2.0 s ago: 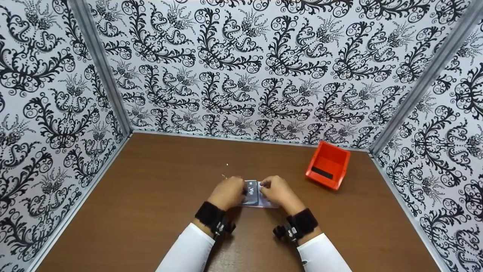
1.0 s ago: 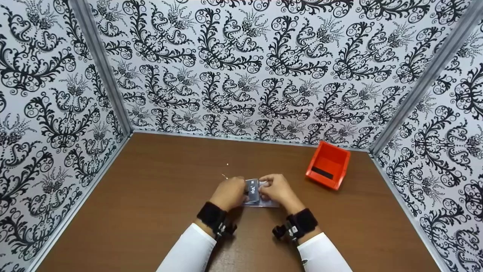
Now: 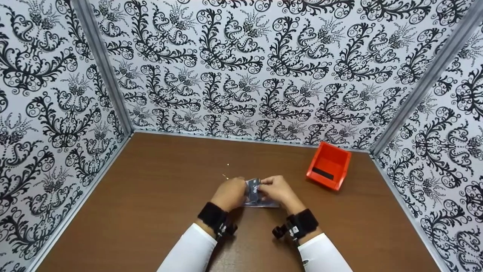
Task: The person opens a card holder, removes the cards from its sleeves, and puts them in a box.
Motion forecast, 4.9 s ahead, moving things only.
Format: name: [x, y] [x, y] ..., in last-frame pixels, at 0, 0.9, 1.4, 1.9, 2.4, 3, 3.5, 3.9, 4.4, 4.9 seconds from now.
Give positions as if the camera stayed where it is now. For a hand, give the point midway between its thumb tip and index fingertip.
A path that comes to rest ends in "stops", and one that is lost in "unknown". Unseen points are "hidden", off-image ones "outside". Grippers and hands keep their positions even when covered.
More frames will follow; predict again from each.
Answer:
black VIP card: [254, 189] [259, 187] [271, 178] [295, 167] [313, 164] [324, 165] [321, 172] stops
right hand: [260, 189] [263, 189] [278, 177] [300, 168] [318, 165] [330, 170] [328, 177] [324, 177] stops

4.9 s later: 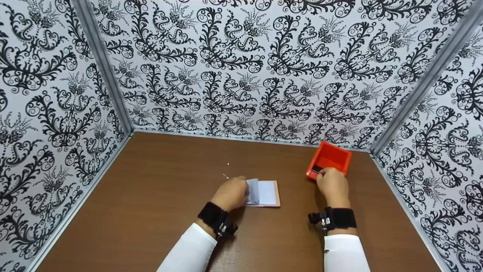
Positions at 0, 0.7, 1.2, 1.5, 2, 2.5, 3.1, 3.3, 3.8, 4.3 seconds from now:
right hand: [322, 177] [320, 173] [289, 173] [272, 181] [265, 191] [265, 191] [265, 191] [264, 190] [254, 194] [253, 198]

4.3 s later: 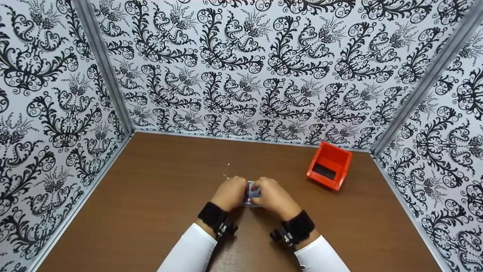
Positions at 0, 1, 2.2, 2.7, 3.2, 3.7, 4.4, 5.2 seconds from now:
right hand: [253, 199] [256, 197] [273, 190] [275, 193] [267, 186] [262, 192] stops

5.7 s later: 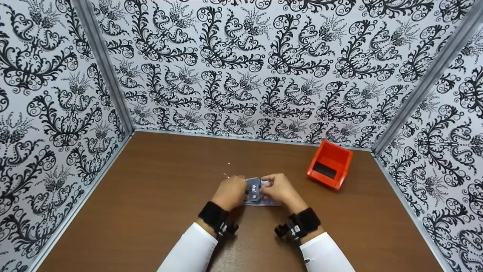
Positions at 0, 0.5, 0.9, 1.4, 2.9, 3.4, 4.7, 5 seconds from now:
black VIP card: [254, 190] [254, 190] [254, 189] [254, 188] [288, 167] [316, 162] [320, 168] [320, 167]
right hand: [263, 188] [263, 189] [259, 190] [257, 191] [294, 168] [321, 164] [326, 174] [326, 175]

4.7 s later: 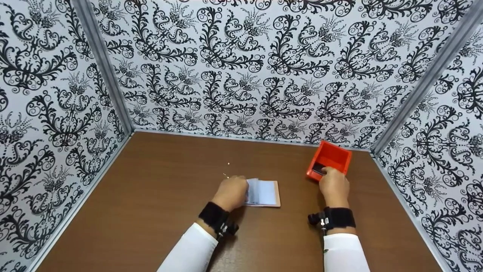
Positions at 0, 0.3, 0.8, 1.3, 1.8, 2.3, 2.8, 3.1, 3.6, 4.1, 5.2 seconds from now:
right hand: [326, 175] [325, 175] [323, 174] [302, 170] [272, 184] [266, 193] [267, 193] [268, 194] [268, 193] [263, 189] [261, 194]

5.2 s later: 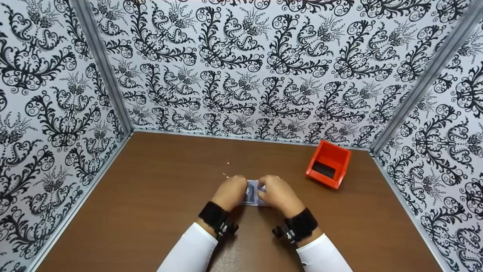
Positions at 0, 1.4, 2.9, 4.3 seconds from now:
right hand: [260, 193] [278, 188] [263, 188] [262, 188]

